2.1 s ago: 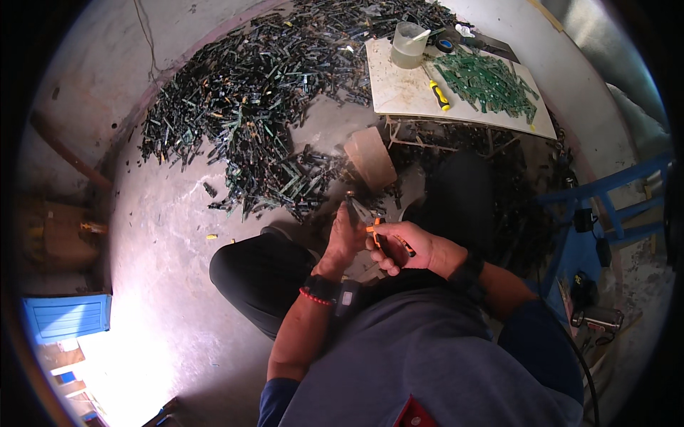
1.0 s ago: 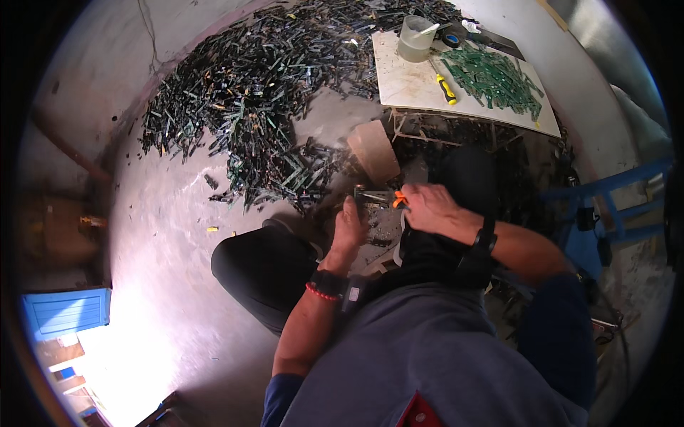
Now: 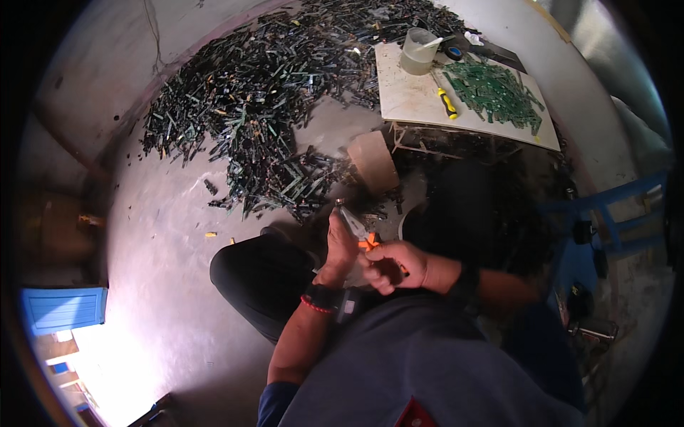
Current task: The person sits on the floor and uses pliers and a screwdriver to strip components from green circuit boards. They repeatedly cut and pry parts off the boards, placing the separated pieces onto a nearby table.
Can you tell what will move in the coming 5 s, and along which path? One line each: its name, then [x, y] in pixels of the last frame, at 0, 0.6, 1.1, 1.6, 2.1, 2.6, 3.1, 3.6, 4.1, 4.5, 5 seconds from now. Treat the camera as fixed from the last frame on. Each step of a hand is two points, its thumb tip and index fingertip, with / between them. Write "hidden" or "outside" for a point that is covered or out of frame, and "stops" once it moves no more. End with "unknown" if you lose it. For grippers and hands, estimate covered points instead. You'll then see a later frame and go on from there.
orange-handled needle-nose pliers: [368, 239] [386, 230] [371, 233] [373, 230] [383, 228] [386, 224] [369, 234] [399, 211] [382, 228] [371, 238] [392, 232]
narrow dark circuit board strip: [341, 212] [338, 211] [345, 211] [350, 211] [355, 213] [355, 217] [344, 214] [362, 216] [348, 215] [346, 217] [342, 208]
left hand: [329, 210]/[348, 223] [330, 205]/[345, 229] [335, 206]/[353, 228] [340, 205]/[356, 225] [349, 210]/[360, 233] [345, 210]/[357, 236] [337, 206]/[353, 227] [349, 209]/[356, 237] [340, 211]/[358, 230] [339, 210]/[358, 229] [338, 205]/[347, 230]
right hand: [369, 252]/[371, 263] [392, 246]/[396, 247] [380, 252]/[372, 260] [378, 246]/[373, 257] [384, 240]/[385, 256] [393, 236]/[402, 231] [375, 244]/[375, 260] [405, 223]/[414, 212] [380, 241]/[389, 242] [372, 253]/[377, 269] [388, 246]/[387, 256]

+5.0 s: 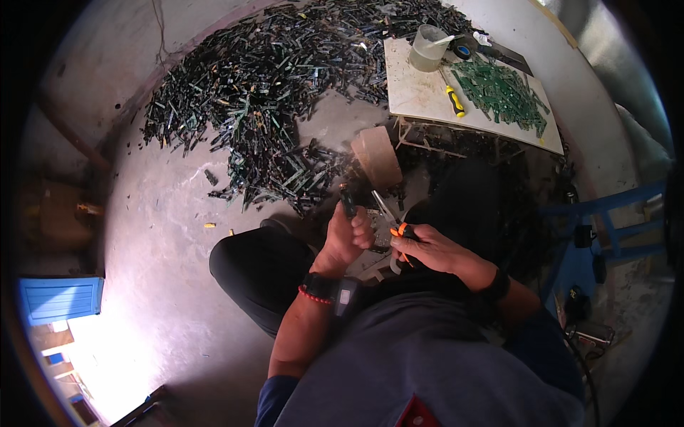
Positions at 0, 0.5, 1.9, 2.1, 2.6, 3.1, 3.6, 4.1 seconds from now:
orange-handled needle-nose pliers: [398, 227] [374, 228] [393, 220] [400, 216] [380, 231] [386, 218] [391, 214] [400, 215]
narrow dark circuit board strip: [347, 202] [350, 206] [361, 214] [363, 214] [355, 209] [353, 204] [358, 208] [363, 209]
left hand: [343, 198]/[352, 224] [341, 197]/[355, 223] [351, 208]/[362, 235] [353, 208]/[362, 236] [344, 200]/[360, 226] [342, 198]/[351, 228] [350, 204]/[354, 232] [367, 215]/[364, 237]
right hand: [393, 242]/[391, 252] [376, 239]/[369, 255] [397, 231]/[408, 226] [406, 228]/[415, 222] [383, 235]/[378, 255] [387, 229]/[396, 223] [398, 226]/[410, 222] [410, 225]/[421, 218]

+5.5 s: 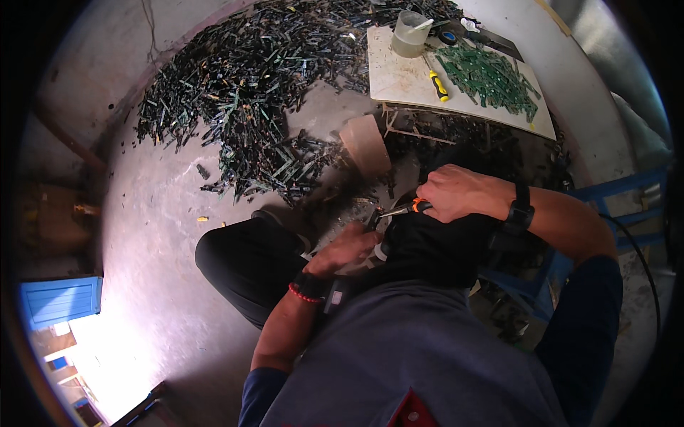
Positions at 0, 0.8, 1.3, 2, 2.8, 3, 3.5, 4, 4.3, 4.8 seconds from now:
orange-handled needle-nose pliers: [414, 206] [383, 218] [391, 195] [377, 208] [388, 177] [371, 164] [378, 165] [391, 217] [392, 207] [389, 203]
narrow dark circuit board strip: [373, 219] [346, 200] [347, 193] [338, 194] [333, 198] [349, 201] [355, 202] [353, 197] stops
left hand: [377, 239]/[368, 252] [358, 215]/[345, 230] [355, 207]/[344, 224] [351, 207]/[341, 223] [329, 189]/[334, 216] [343, 195]/[351, 222] [343, 191]/[357, 214] [343, 189]/[352, 213] stops
right hand: [434, 211]/[438, 200] [382, 234]/[387, 243] [400, 206]/[406, 195] [378, 223]/[387, 226] [386, 189]/[387, 193] [366, 180]/[363, 182] [372, 182]/[370, 184] [391, 235]/[398, 228] [397, 223]/[407, 215] [397, 219]/[407, 212]

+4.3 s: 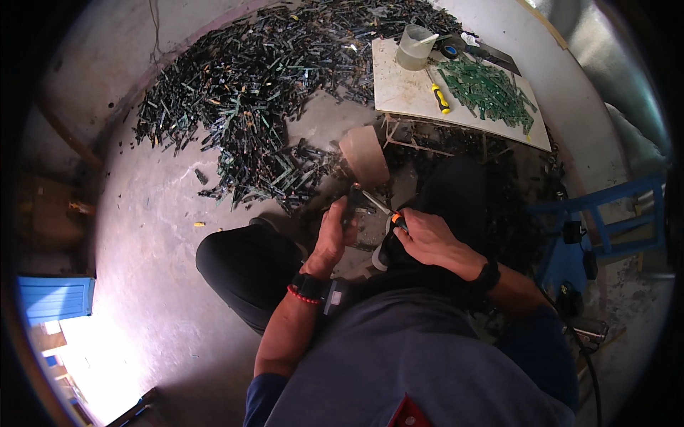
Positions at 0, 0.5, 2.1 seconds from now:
right hand: [398, 232]/[408, 224] [398, 228]/[408, 221] [394, 220]/[399, 207]

